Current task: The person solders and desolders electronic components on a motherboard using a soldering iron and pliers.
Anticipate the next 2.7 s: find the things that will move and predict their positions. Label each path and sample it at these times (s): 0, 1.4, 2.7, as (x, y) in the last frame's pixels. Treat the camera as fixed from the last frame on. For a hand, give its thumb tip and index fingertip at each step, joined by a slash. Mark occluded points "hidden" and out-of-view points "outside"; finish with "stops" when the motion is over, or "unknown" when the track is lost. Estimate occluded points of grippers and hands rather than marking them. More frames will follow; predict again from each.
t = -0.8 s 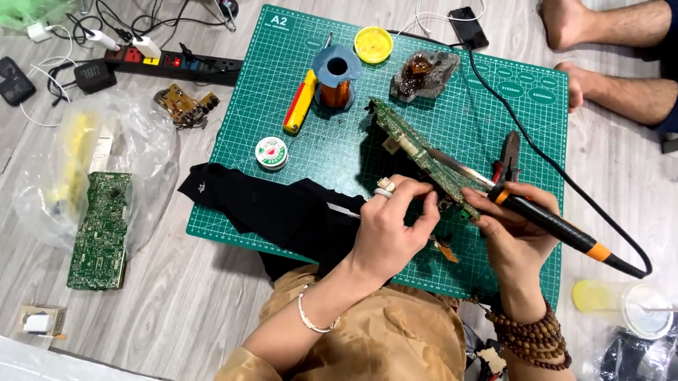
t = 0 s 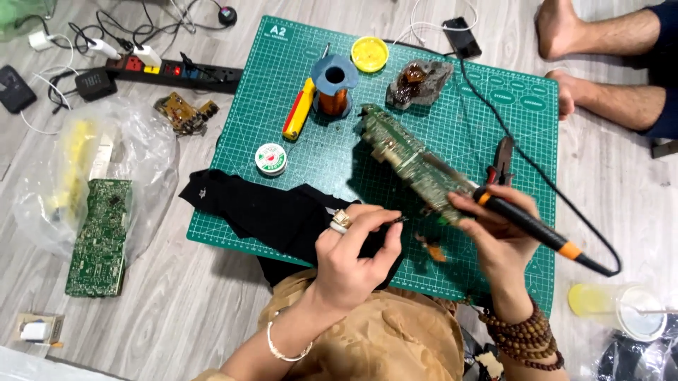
black and orange soldering iron: (512, 213) (492, 106) (504, 109)
tiny electronic component: (403, 219) hidden (395, 242)
left hand: (397, 229)/(395, 215) (395, 226)/(396, 217) (386, 246)/(389, 240)
right hand: (459, 226)/(491, 191) (506, 104)/(487, 107) (397, 252)/(397, 247)

